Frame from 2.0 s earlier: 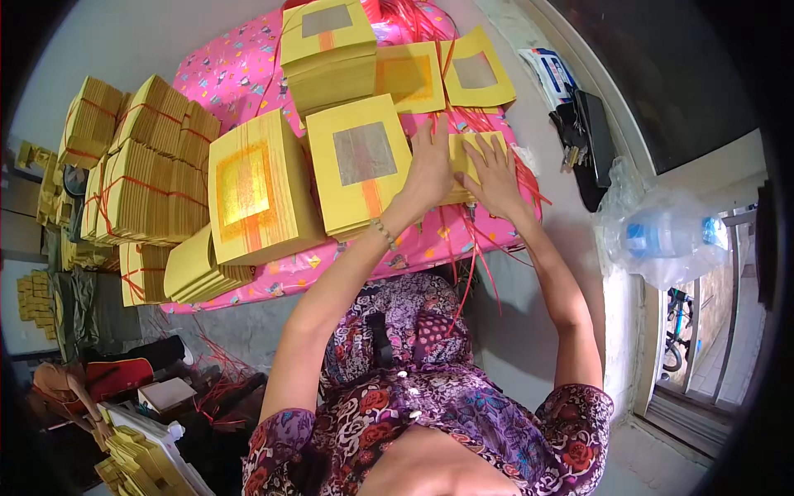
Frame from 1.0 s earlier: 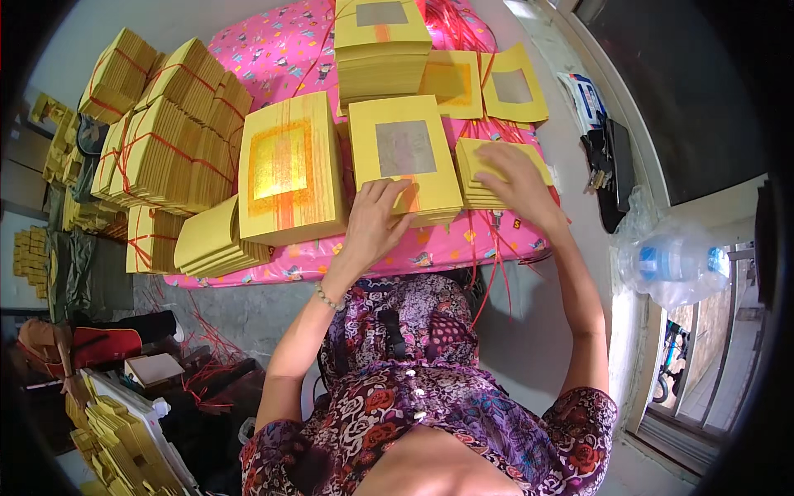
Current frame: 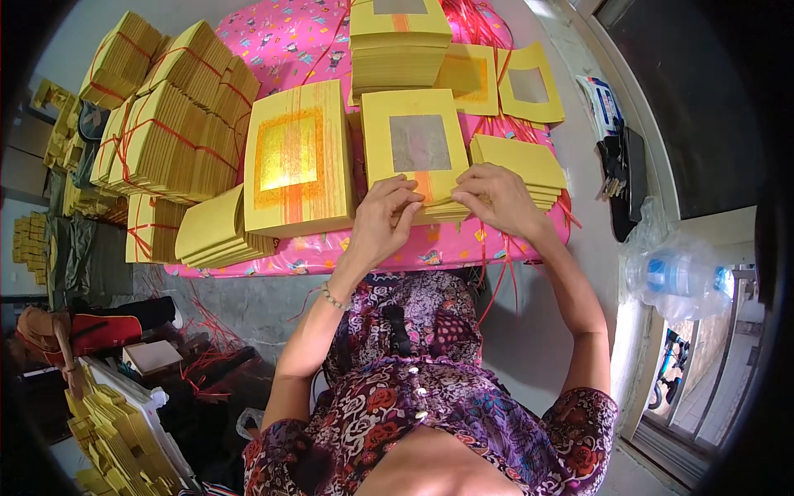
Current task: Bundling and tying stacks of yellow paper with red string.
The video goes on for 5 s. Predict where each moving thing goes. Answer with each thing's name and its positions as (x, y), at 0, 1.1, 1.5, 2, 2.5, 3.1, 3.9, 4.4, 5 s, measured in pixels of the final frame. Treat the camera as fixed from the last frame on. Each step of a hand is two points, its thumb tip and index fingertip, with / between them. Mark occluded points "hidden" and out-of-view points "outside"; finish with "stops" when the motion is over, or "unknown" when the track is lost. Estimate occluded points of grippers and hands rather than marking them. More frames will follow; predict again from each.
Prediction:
yellow paper sheets with silver foil square: (417, 148) (410, 121) stops
left hand: (415, 205)/(417, 198) (431, 187)/(440, 162) (450, 171)/(436, 127) (448, 168)/(433, 126) (448, 163)/(432, 122) (445, 161)/(432, 122) (446, 164)/(426, 126) (451, 176)/(424, 131) (438, 172)/(421, 132)
right hand: (462, 199)/(462, 193) (449, 129)/(444, 123) (428, 86)/(428, 84) (410, 89)/(406, 91) (405, 90)/(400, 91) (403, 89)/(400, 90) (402, 90)/(399, 91) (409, 87)/(403, 86) (443, 169)/(436, 138)

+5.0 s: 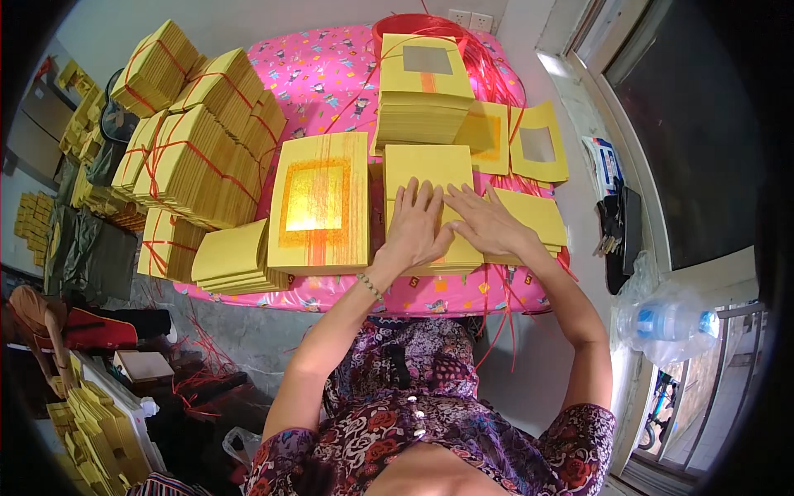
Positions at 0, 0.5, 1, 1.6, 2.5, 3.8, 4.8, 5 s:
yellow paper sheets with silver foil square: (429, 171) (429, 174) (434, 175) (432, 176) (437, 169) (527, 222) (525, 227) (526, 220)
left hand: (449, 226)/(436, 188) (435, 230)/(405, 191) (436, 230)/(401, 189) (436, 227)/(393, 186) (408, 150)/(398, 149) (497, 225)/(484, 189) (492, 224)/(496, 179) (471, 234)/(484, 196)
right hand: (454, 225)/(449, 194) (449, 232)/(447, 197) (448, 230)/(448, 195) (451, 199)/(453, 185) (464, 176)/(468, 173) (540, 228)/(554, 217) (511, 234)/(521, 210) (515, 229)/(524, 207)

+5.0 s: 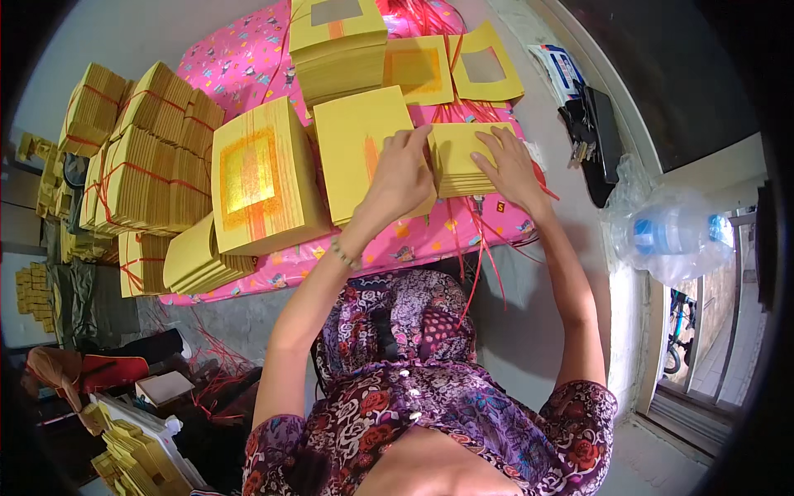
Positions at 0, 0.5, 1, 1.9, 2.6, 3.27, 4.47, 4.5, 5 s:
yellow paper sheets with orange streak: (368, 151) (368, 151) (364, 149) (363, 149) (364, 148) (361, 145) (356, 137) (355, 136) (359, 118)
left hand: (422, 170)/(427, 127) (383, 219)/(382, 178) (379, 213)/(378, 190) (377, 208)/(376, 198) (375, 206)/(376, 198) (374, 201)/(375, 190) (375, 192)/(374, 175) (375, 189)/(373, 170) (401, 158)/(378, 119)
right hand: (476, 157)/(483, 133) (446, 169)/(446, 150) (422, 208)/(415, 184) (421, 203)/(418, 185) (419, 203)/(417, 183) (408, 195)/(408, 177) (402, 175)/(401, 166) (401, 169)/(400, 161) (375, 91)/(378, 91)

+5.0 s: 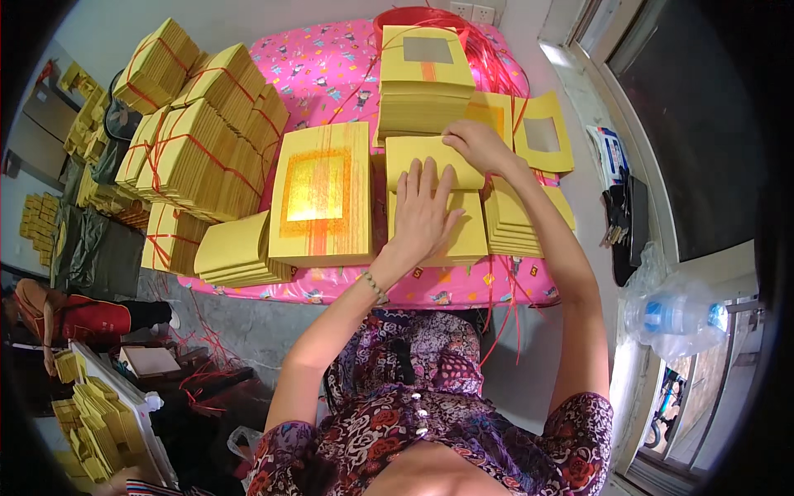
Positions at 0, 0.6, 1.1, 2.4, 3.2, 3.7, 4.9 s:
left hand: (459, 208)/(448, 167) (459, 196)/(444, 160) (462, 207)/(444, 165) (462, 217)/(444, 177) (460, 221)/(441, 180) (453, 215)/(436, 177) (429, 172)/(400, 143)
right hand: (446, 138)/(448, 138) (422, 138)/(420, 137) (422, 138)/(420, 138) (422, 139)/(421, 138) (453, 178)/(459, 174) (456, 188)/(461, 182) (463, 174)/(472, 173)

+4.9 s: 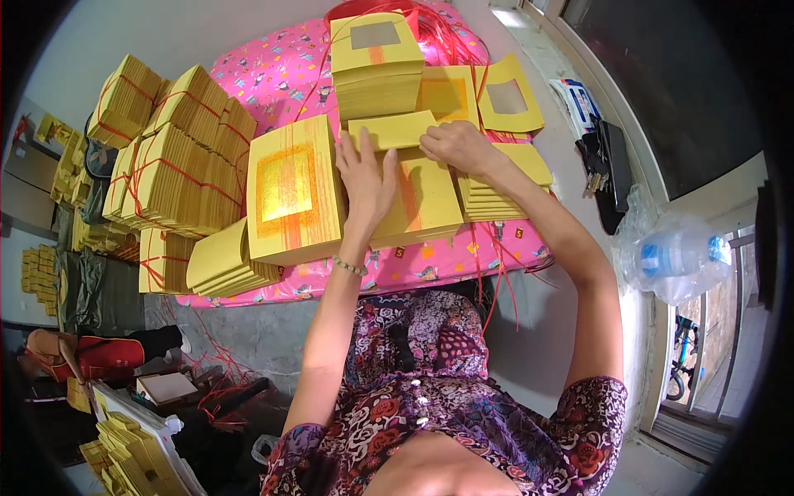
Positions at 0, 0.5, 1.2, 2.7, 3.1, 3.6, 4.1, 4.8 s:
yellow paper sheets with orange streak: (392, 131) (398, 124) (476, 135) (502, 176) (496, 177) (497, 176) (494, 164) (494, 164)
left hand: (392, 152)/(359, 130) (378, 149)/(342, 131) (439, 161)/(427, 138) (485, 193)/(458, 153) (484, 197)/(459, 153) (479, 190)/(479, 154) (424, 232)/(417, 190) (406, 235)/(375, 193)
right hand: (428, 149)/(436, 146) (442, 155)/(441, 143) (518, 162)/(522, 136) (525, 177)/(539, 159) (495, 190)/(512, 158) (495, 188)/(511, 157) (506, 167)/(518, 144) unknown

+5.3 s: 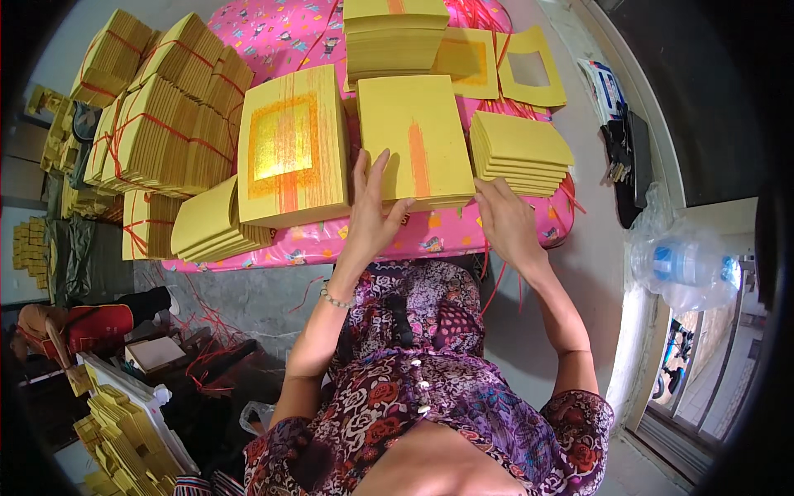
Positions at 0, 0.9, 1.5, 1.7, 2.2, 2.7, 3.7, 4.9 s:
yellow paper sheets with orange streak: (414, 136) (412, 134) (413, 133) (412, 132) (412, 130) (410, 118) (407, 96) (409, 101)
left hand: (411, 198)/(388, 152) (412, 199)/(412, 171) (412, 194)/(411, 181) (411, 192)/(411, 179) (414, 192)/(410, 177) (409, 165)/(405, 164) (443, 145)/(424, 101) (440, 145)/(422, 107)
right hand: (482, 195)/(478, 182) (456, 198)/(456, 174) (455, 188)/(456, 184) (455, 185)/(457, 181) (456, 183)/(460, 178) (445, 154)/(450, 143) (419, 67)/(425, 68) (395, 77)/(400, 80)

